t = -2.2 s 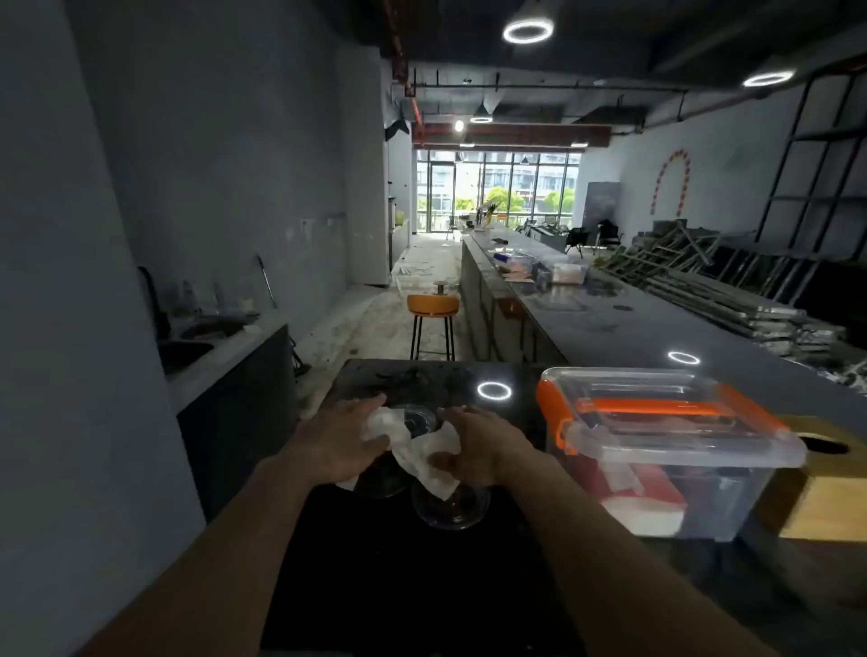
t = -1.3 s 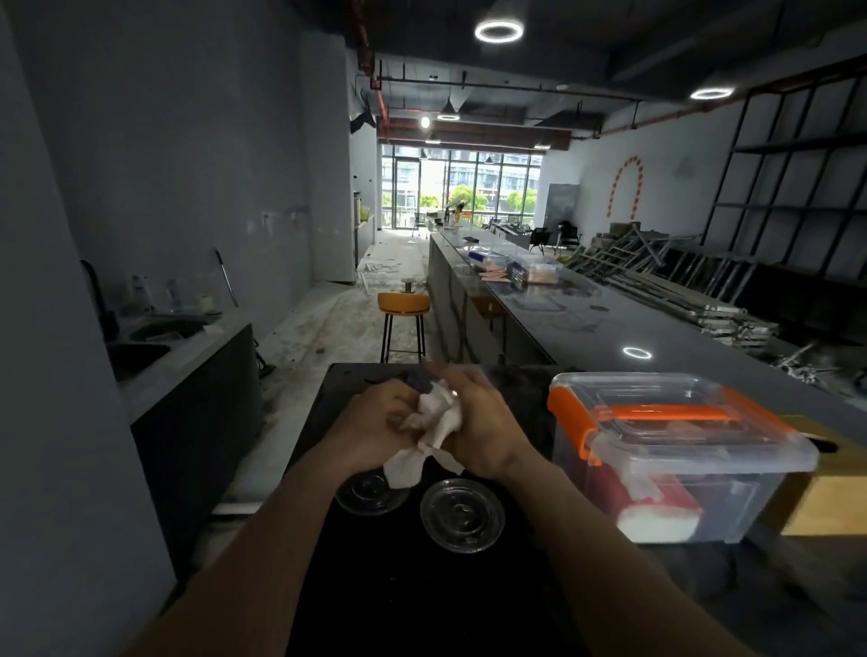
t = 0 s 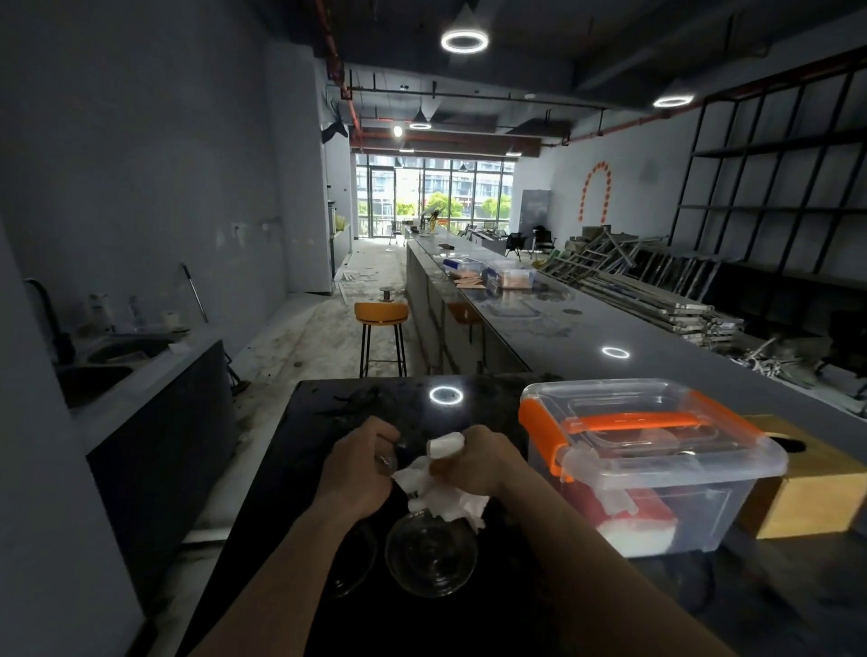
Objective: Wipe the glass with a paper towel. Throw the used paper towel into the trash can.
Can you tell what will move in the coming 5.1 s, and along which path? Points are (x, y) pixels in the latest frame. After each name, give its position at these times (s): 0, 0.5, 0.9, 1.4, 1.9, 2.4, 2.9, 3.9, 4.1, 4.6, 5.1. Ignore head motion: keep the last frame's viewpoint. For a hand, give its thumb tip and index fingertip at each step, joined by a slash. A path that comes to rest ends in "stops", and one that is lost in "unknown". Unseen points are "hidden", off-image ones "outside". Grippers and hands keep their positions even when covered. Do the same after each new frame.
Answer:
crumpled white paper towel: (440, 488) (432, 479) (424, 453) (439, 545) (409, 475) (379, 496) (334, 495) outside outside outside outside
clear round plastic lid: (385, 458) (360, 446) (333, 483) (329, 558) (327, 487) (352, 458) (289, 461) outside outside outside outside
clear round plastic lid: (388, 449) (398, 448) (406, 447) (400, 455) (393, 464) hidden hidden hidden hidden hidden hidden
clear round plastic lid: (347, 558) (347, 558) (347, 558) (305, 627) (310, 526) hidden hidden hidden hidden hidden hidden
clear round plastic lid: (431, 551) (431, 551) (431, 551) (430, 575) (391, 484) hidden hidden hidden hidden hidden hidden
left hand: (389, 484)/(397, 443) (367, 467)/(345, 410) (329, 464)/(334, 469) (344, 576)/(332, 536) (329, 482)/(332, 429) (375, 459)/(367, 419) (319, 472)/(305, 423) outside outside outside outside
right hand: (430, 463)/(445, 465) (421, 482)/(440, 453) (418, 450)/(420, 403) (432, 553)/(439, 517) (420, 475)/(429, 425) (343, 500)/(391, 410) (314, 503)/(335, 418) outside outside outside outside

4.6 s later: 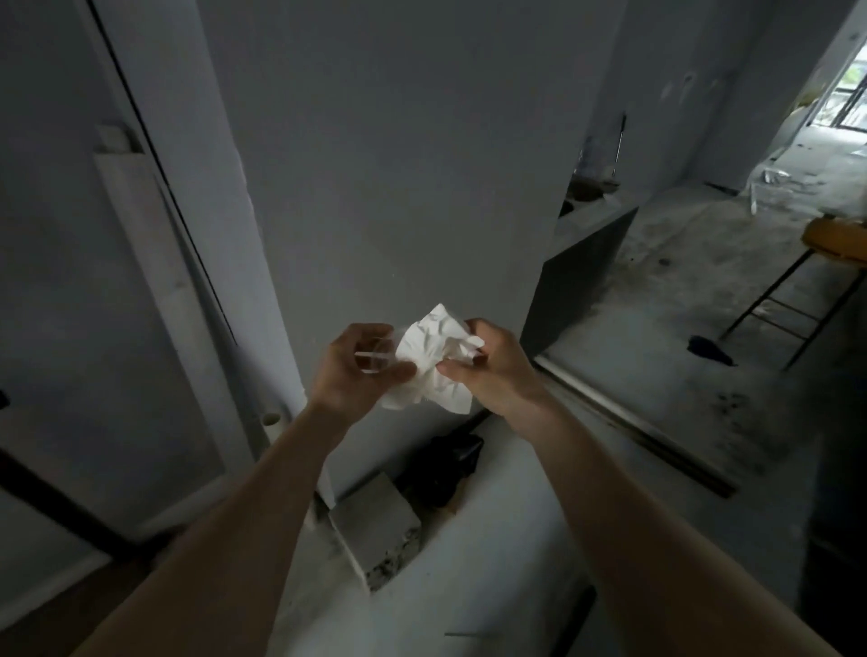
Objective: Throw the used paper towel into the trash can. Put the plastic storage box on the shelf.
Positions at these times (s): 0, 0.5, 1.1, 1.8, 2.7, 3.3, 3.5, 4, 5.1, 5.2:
crumpled white paper towel: (438, 358) (472, 346) (477, 385) (457, 464) (449, 458) (443, 450) stops
clear round plastic lid: (381, 354) (431, 329) (459, 361) (446, 445) hidden hidden hidden hidden hidden hidden
left hand: (413, 371)/(390, 333) (457, 343)/(437, 314) (468, 370)/(459, 352) (449, 452)/(441, 442) (442, 450)/(431, 446) (472, 400)/(458, 388) (485, 379)/(473, 359) (534, 357)/(523, 315) outside unknown
right hand: (439, 364)/(447, 343) (474, 341)/(481, 321) (487, 370)/(487, 358) (464, 452)/(466, 446) (468, 448)/(475, 441) (488, 408)/(500, 398) (506, 386)/(520, 370) (575, 368)/(592, 343) unknown

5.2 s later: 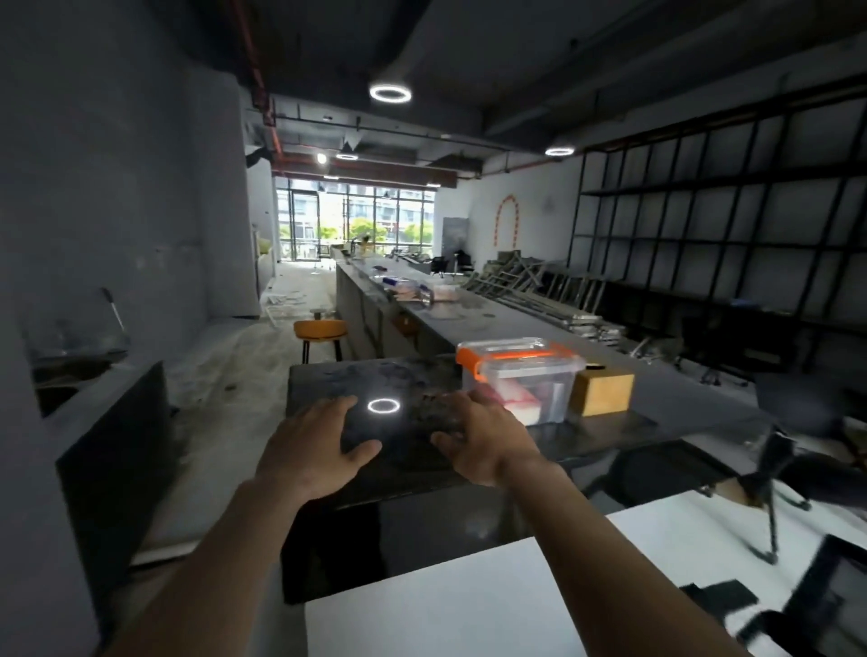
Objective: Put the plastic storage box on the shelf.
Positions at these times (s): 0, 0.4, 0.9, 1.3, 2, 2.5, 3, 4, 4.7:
clear plastic storage box with orange handle: (519, 381) (519, 381) (521, 382) (513, 386) (488, 361) (268, 460) hidden hidden hidden
left hand: (382, 437)/(355, 390) (526, 412)/(489, 380) (515, 358)/(478, 349) (497, 347)/(486, 360) (477, 317)/(464, 324) (173, 416)/(136, 441) unknown
right hand: (436, 435)/(444, 396) (591, 418)/(592, 382) (577, 361)/(587, 351) (560, 343)/(573, 347) (541, 320)/(539, 330) (357, 356)/(358, 373) unknown

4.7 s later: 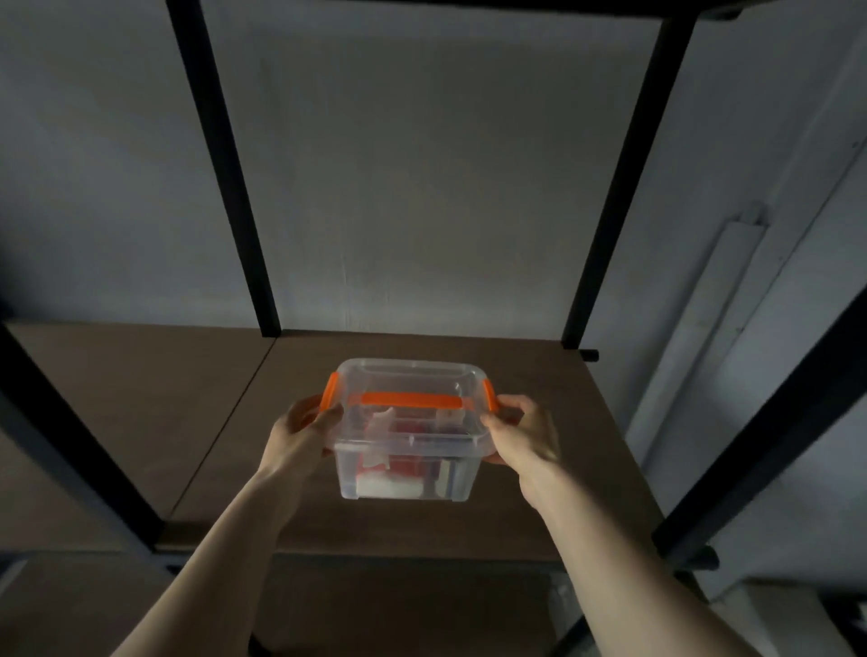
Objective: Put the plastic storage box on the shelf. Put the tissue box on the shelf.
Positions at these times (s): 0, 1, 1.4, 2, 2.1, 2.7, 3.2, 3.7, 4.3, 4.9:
clear plastic storage box with orange handle: (409, 428) (397, 458) stops
left hand: (342, 406)/(334, 399) (344, 452)/(341, 440) (341, 442)/(338, 433) (408, 468)/(382, 414) (430, 481)/(403, 416) outside/(724, 562) unknown
right hand: (480, 410)/(493, 397) (450, 459)/(465, 438) (442, 449)/(460, 438) (473, 473)/(497, 436) (494, 484)/(517, 443) outside unknown

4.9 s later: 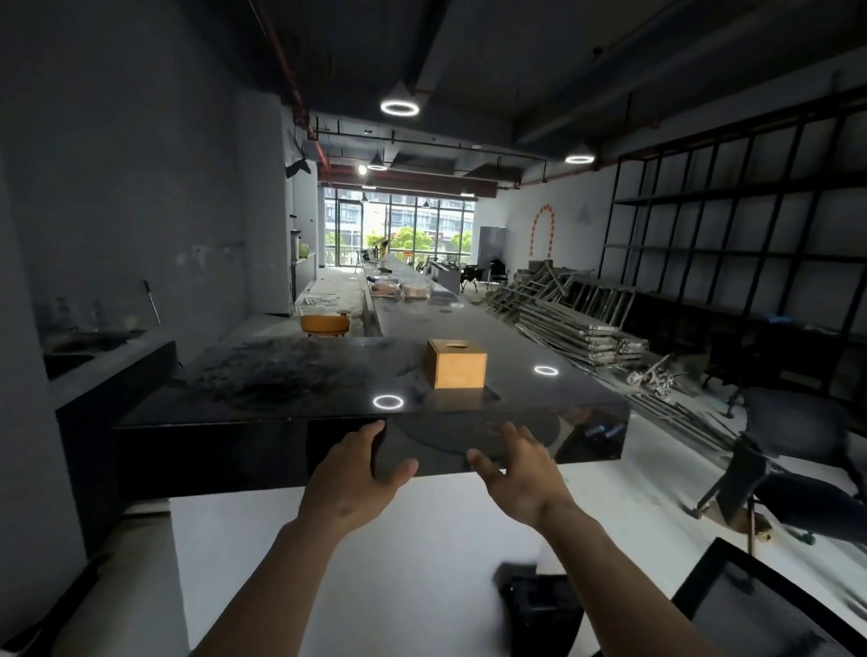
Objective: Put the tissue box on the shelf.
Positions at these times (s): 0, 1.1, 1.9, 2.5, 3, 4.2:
wooden tissue box: (457, 364) (458, 365) (355, 337) outside hidden hidden
left hand: (416, 458)/(383, 416) (443, 341)/(437, 346) (342, 322)/(333, 322) outside unknown
right hand: (470, 452)/(487, 427) (472, 347)/(475, 358) (375, 317)/(373, 321) outside unknown

